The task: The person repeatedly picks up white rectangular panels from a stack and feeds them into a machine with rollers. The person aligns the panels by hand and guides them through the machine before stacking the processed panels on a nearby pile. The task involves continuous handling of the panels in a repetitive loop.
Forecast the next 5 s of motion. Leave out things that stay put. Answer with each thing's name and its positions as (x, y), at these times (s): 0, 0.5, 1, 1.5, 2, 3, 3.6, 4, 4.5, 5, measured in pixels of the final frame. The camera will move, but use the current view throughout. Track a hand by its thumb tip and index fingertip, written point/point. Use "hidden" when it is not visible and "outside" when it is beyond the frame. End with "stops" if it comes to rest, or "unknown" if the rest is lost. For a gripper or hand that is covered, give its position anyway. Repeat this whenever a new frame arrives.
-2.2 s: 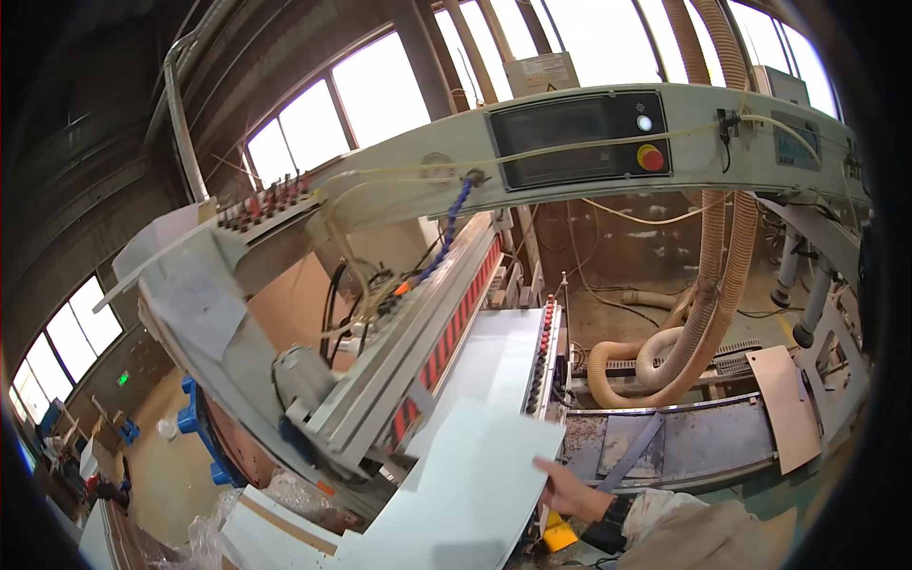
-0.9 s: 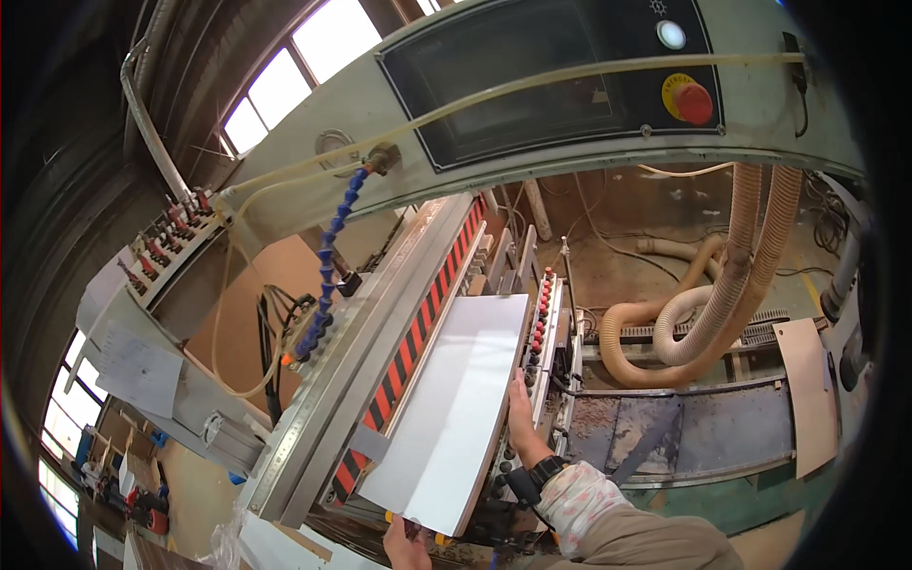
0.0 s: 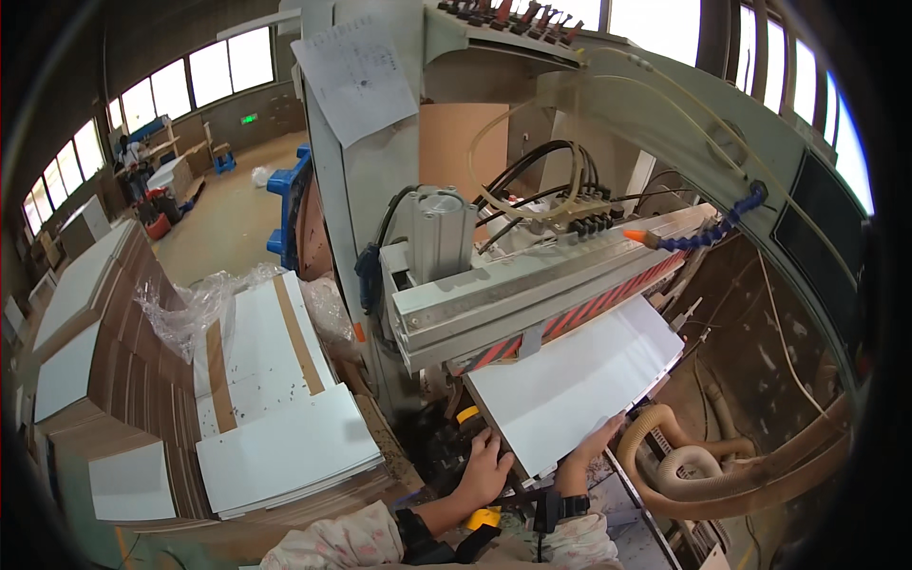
white rectangular panel: (577, 382) (574, 375) (578, 373) (590, 377) (605, 376) (618, 375) (618, 340) (616, 344) (607, 358) (619, 355)
white rectangular panel: (591, 364) (591, 364) (591, 364) (591, 364) (591, 364) (591, 364) (591, 364) (596, 375) stops
left hand: (509, 455)/(496, 428) (447, 472)/(452, 465) (381, 488)/(391, 489) (393, 488)/(402, 487) (491, 493)/(495, 482) (576, 417)/(585, 398) (590, 372)/(623, 334) (597, 373)/(629, 332) (583, 399)/(590, 407) (590, 393)/(599, 394)
right hand: (616, 415)/(619, 403) (617, 418)/(615, 407) (613, 415)/(609, 412) (602, 417)/(596, 415) (625, 504)/(614, 502) (599, 497)/(588, 496) (609, 404)/(589, 398) (620, 391)/(600, 381) (620, 371)/(599, 380) (614, 384)/(608, 378)

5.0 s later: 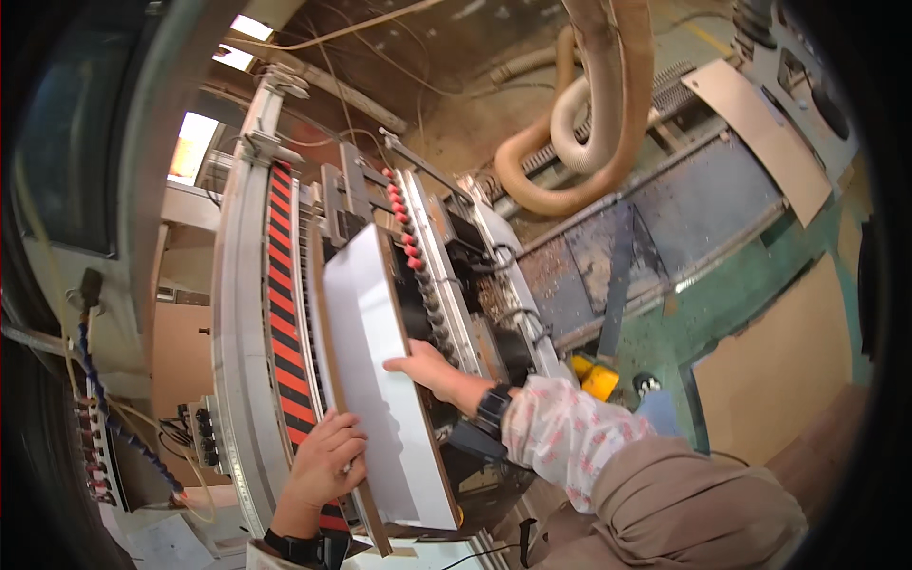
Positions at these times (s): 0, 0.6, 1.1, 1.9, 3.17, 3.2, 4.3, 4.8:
white rectangular panel: (333, 392) (367, 393) (372, 423) stops
white rectangular panel: (382, 382) (605, 286) (477, 408) outside hidden hidden hidden outside
left hand: (362, 455)/(362, 448) (445, 430)/(441, 420) (484, 547)/(485, 536) outside outside outside unknown
right hand: (389, 361)/(388, 355) (673, 270)/(657, 257) (611, 368)/(591, 336) (463, 531)/(462, 526) outside outside outside outside

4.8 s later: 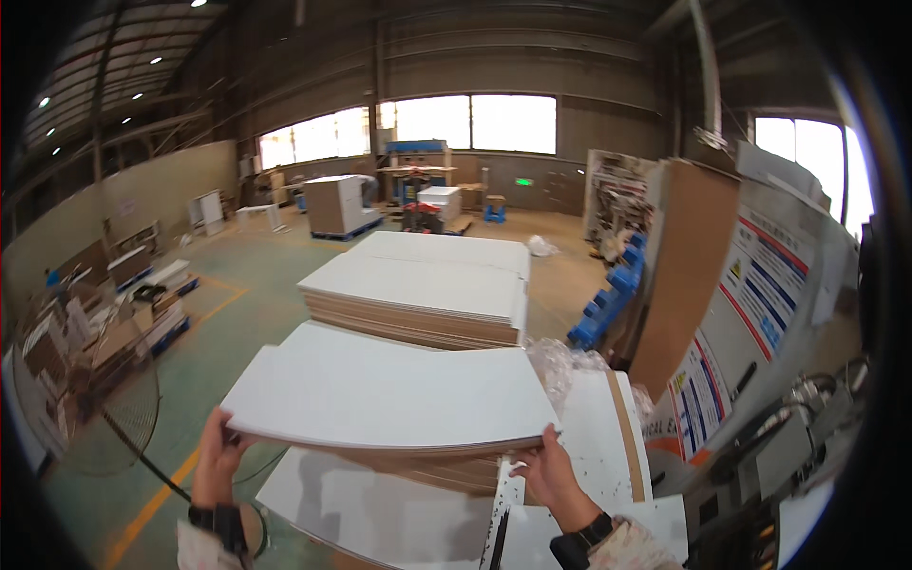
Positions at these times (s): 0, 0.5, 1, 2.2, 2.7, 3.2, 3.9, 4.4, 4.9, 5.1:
white rectangular panel: (392, 395) (514, 424) (721, 555) hidden hidden hidden hidden hidden hidden hidden
left hand: (225, 412)/(236, 408) (466, 537)/(471, 531) outside (770, 531)/(765, 536) (771, 531)/(766, 536) outside/(767, 534) unknown
right hand: (546, 427)/(522, 431) (598, 483)/(589, 463) unknown

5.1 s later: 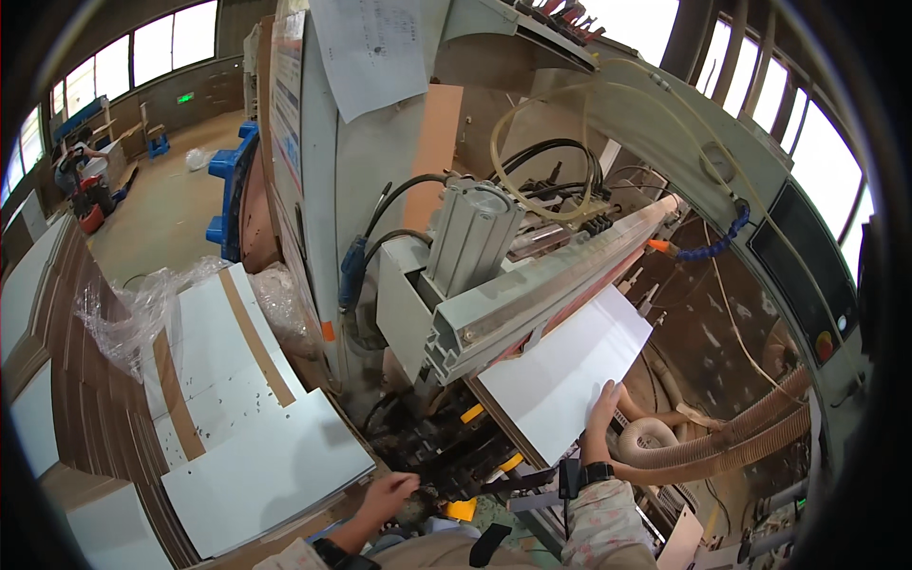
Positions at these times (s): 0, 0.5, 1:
left hand: (415, 484)/(417, 481) (400, 499)/(401, 495) (458, 494)/(459, 481)
right hand: (612, 383)/(618, 380) (605, 386)/(617, 386) (612, 428)/(605, 425)

